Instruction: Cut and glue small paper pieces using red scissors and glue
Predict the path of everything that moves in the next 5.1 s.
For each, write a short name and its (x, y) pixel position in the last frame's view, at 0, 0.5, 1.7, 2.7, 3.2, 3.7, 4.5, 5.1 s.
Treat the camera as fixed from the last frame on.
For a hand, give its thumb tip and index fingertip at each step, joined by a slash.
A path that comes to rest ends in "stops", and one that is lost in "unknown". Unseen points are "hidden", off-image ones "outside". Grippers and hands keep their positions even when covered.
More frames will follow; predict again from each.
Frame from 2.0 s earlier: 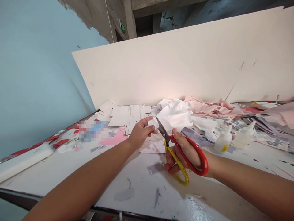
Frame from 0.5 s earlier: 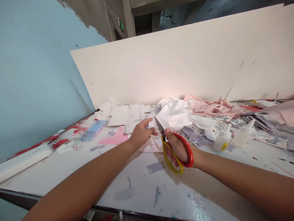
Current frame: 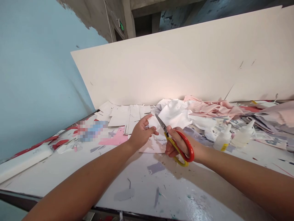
red and yellow handled scissors: (173, 140) (178, 122) (178, 125) (177, 136) (177, 141) (179, 149) stops
small white paper piece: (154, 123) (161, 124) (158, 126) (157, 127) (161, 128) (167, 132) (164, 134) (163, 131)
left hand: (157, 126)/(153, 115) (167, 131)/(158, 111) (155, 122)/(151, 123) (158, 127)/(155, 129) (162, 128)/(157, 129) (158, 129)/(159, 128) (165, 135)/(161, 134) (165, 134)/(159, 127)
right hand: (165, 128)/(169, 140) (163, 128)/(171, 123) (167, 125)/(175, 124) unknown

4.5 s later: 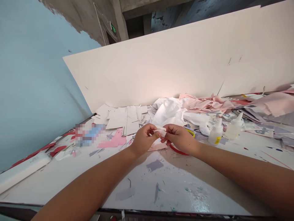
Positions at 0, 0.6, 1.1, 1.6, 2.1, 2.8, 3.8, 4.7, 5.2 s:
red and yellow handled scissors: (175, 144) (175, 144) (175, 144) (175, 144) (175, 144) (175, 144) (175, 144) (175, 144) (174, 138)
left hand: (161, 133)/(157, 133) (161, 132)/(155, 125) (160, 130)/(157, 133) (160, 130)/(156, 135) (162, 134)/(160, 135) (162, 132)/(157, 136) (163, 135)/(158, 136) (162, 133)/(159, 134) (156, 128)/(153, 129)
right hand: (162, 135)/(163, 135) (161, 133)/(163, 137) (161, 131)/(162, 137) (161, 131)/(161, 136) (162, 128)/(164, 133) (161, 130)/(162, 133) (162, 128)/(164, 131) (162, 129)/(165, 133) (174, 141)/(178, 139)

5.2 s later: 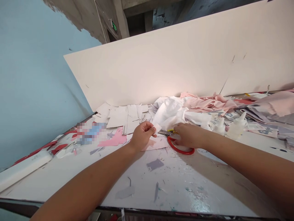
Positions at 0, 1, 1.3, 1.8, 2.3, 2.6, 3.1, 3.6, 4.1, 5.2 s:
red and yellow handled scissors: (175, 138) (183, 130) (182, 135) (178, 136) (180, 135) (182, 134) (180, 138) stops
small white paper piece: (156, 128) (140, 118) (147, 118) (149, 120) (147, 118) (150, 119) (152, 120) stops
left hand: (156, 127)/(154, 129) (139, 115)/(137, 117) (145, 117)/(143, 119) (149, 118)/(145, 119) (145, 115)/(142, 117) (148, 117)/(145, 119) (152, 121)/(148, 121) (154, 123)/(150, 124) stops
right hand: (175, 140)/(179, 138) (182, 138)/(184, 137) (176, 146)/(181, 137) (175, 150)/(180, 138) (175, 155)/(177, 129) (177, 149)/(179, 129) (175, 155)/(181, 139) (174, 154)/(181, 142) (173, 148)/(178, 145) (172, 146)/(181, 149)

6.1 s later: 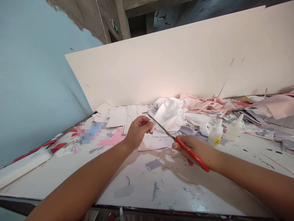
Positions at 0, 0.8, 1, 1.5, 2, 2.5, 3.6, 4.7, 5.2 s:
red and yellow handled scissors: (178, 141) (181, 133) (184, 129) (185, 126) (182, 128) (184, 129) (173, 140) (174, 142) hidden
small white paper piece: (152, 123) (156, 127) (165, 138) (169, 141) (166, 140) (162, 131) (150, 117) (152, 120) (152, 121)
left hand: (152, 123)/(149, 124) (156, 126)/(153, 127) (166, 134)/(162, 136) (167, 137)/(163, 141) (166, 134)/(164, 137) (162, 131)/(159, 134) (152, 119)/(150, 121) (155, 122)/(153, 123) (155, 121)/(153, 123)
right hand: (172, 148)/(180, 152) (171, 138)/(179, 145) (169, 140)/(176, 142) (171, 139)/(179, 137) (170, 141)/(176, 140) (172, 134)/(174, 137) (164, 153)/(171, 142) (166, 143)/(170, 145) unknown

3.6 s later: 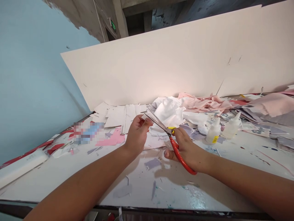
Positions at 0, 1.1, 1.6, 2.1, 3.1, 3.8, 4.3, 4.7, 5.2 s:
right hand: (163, 152)/(169, 141) (164, 142)/(169, 143) unknown

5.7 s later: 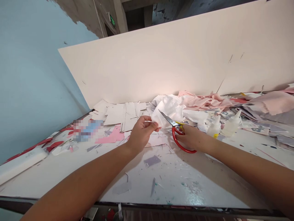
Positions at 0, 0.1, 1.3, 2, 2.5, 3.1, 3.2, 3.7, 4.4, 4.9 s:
red and yellow handled scissors: (177, 129) (179, 130) (179, 139) stops
small white paper piece: (155, 123) (155, 124) (163, 135) (150, 133) (150, 139) (155, 133) (156, 134) (158, 137) (160, 131) (156, 126)
left hand: (158, 121)/(153, 121) (159, 122)/(156, 123) (160, 132)/(158, 129) (149, 130)/(147, 127) (148, 139)/(148, 136) (154, 132)/(152, 131) (155, 133)/(152, 133) (156, 135)/(154, 135) (156, 129)/(156, 131) (157, 128)/(153, 123)
right hand: (176, 135)/(183, 138) (178, 135)/(185, 138) (169, 133)/(173, 139) (166, 135)/(165, 138) (160, 132)/(163, 138) (169, 127)/(168, 130) (167, 126)/(168, 131) (168, 128)/(167, 132) (167, 127)/(162, 126) (159, 127)/(160, 130)

